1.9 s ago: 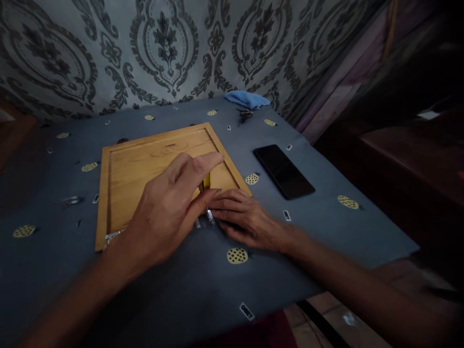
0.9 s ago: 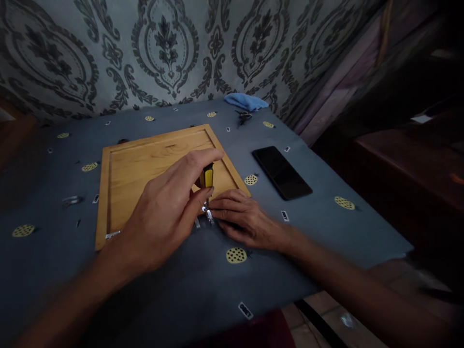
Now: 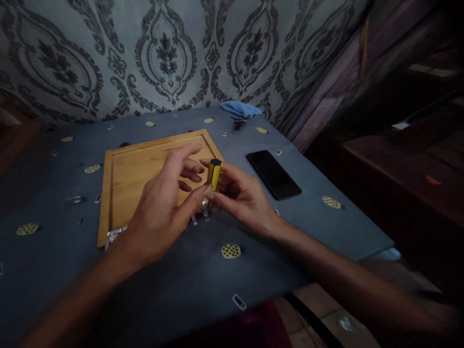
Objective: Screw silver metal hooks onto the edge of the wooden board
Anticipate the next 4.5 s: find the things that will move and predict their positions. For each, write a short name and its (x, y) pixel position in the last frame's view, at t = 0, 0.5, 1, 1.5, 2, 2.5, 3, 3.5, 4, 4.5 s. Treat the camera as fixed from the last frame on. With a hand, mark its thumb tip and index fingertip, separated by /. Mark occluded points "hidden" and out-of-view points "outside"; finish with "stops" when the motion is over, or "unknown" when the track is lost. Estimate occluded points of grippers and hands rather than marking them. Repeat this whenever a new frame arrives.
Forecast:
yellow and black screwdriver: (213, 179) (232, 176) (237, 175) (234, 179) (230, 181) (230, 181) (230, 180) (218, 176) stops
left hand: (204, 187)/(205, 153) (213, 228)/(199, 207) (204, 223)/(200, 189) (204, 222)/(200, 189) (206, 221)/(200, 194) (202, 230)/(206, 212) (199, 224)/(205, 211) stops
right hand: (203, 193)/(198, 165) (222, 178)/(218, 165) (224, 179)/(220, 166) (222, 184)/(217, 169) (218, 187)/(212, 172) (224, 184)/(212, 174) (224, 185)/(212, 175) (204, 181)/(206, 185) (208, 184)/(205, 180) (209, 189)/(206, 183)

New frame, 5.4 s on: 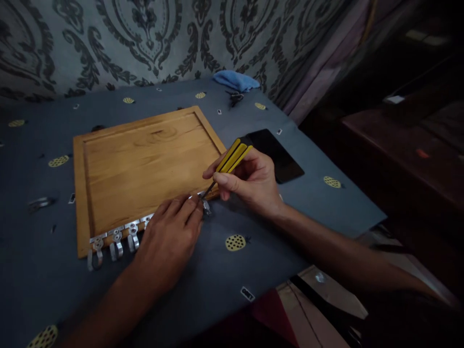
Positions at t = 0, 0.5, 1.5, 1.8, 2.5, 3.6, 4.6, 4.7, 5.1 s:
yellow and black screwdriver: (228, 164) (230, 164) (226, 163) (225, 168) (227, 170) (227, 174) (233, 164) stops
right hand: (210, 175)/(219, 171) (217, 176)/(206, 166) (214, 177)/(205, 169) (210, 184)/(211, 179) (206, 192)/(211, 184) (208, 195)/(208, 189) (212, 178)/(216, 180) (208, 180)/(215, 184) (210, 177)/(214, 179)

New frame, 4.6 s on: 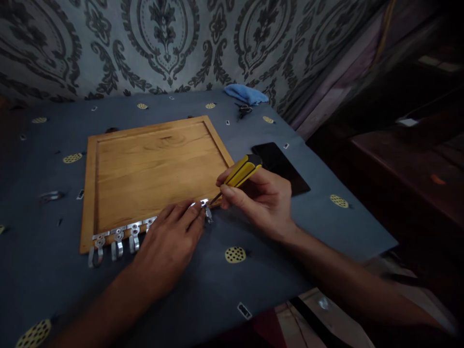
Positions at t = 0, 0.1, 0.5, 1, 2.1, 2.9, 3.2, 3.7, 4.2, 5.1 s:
yellow and black screwdriver: (238, 176) (235, 177) (238, 175) (239, 173) (228, 186) (227, 182) (218, 183) (209, 183) (201, 183) (235, 171)
right hand: (217, 188)/(220, 189) (213, 189)/(218, 193) (215, 187)/(218, 188) (219, 182)/(221, 183) (206, 205)/(222, 179) (213, 196)/(213, 198) (203, 198)/(204, 195) (196, 199)/(199, 196) (192, 200)/(197, 191) (219, 182)/(237, 182)

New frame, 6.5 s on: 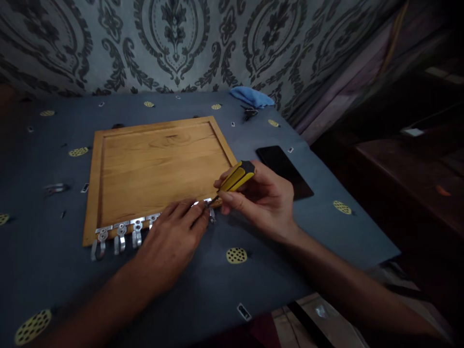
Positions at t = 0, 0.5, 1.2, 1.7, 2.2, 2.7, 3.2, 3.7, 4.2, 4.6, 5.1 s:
yellow and black screwdriver: (233, 180) (232, 181) (228, 175) (226, 174) (230, 177) (235, 178) (238, 181) (238, 184) (236, 183) (236, 183) (251, 169)
right hand: (216, 195)/(228, 188) (216, 197)/(216, 190) (215, 192)/(209, 180) (203, 192)/(223, 187) (217, 194)/(213, 184) (210, 192)/(218, 185) (214, 198)/(219, 192) (210, 203)/(231, 198) (220, 200)/(228, 204) (212, 200)/(232, 200) (230, 179)/(231, 171)

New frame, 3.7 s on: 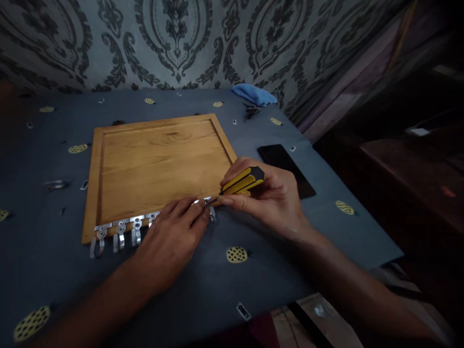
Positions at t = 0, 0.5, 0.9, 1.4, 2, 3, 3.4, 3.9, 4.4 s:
yellow and black screwdriver: (239, 183) (238, 181) (238, 182) (253, 167) (253, 178) (232, 168) (224, 164) (226, 166) (220, 164)
left hand: (202, 223)/(212, 209) (202, 222)/(211, 209) (203, 223)/(211, 209) (203, 223)/(210, 210) (251, 185)/(269, 178) unknown
right hand: (211, 201)/(232, 196) (220, 198)/(229, 203) (213, 199)/(232, 198) (231, 177)/(232, 169) (224, 190)/(241, 148) (224, 223)/(209, 211) stops

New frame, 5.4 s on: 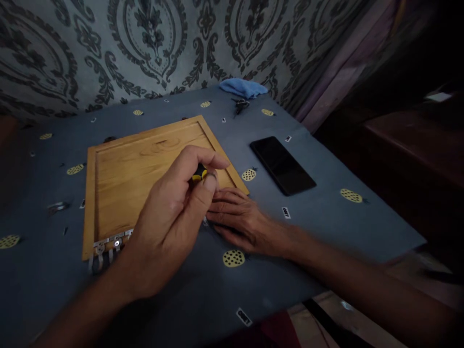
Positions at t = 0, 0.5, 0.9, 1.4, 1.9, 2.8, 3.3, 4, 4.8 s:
yellow and black screwdriver: (199, 176) (191, 170) (185, 165) (195, 177) (190, 176) hidden hidden (202, 165) hidden
right hand: (214, 230)/(197, 219) (213, 228)/(198, 218) (215, 229)/(200, 219) (218, 229)/(204, 226) stops

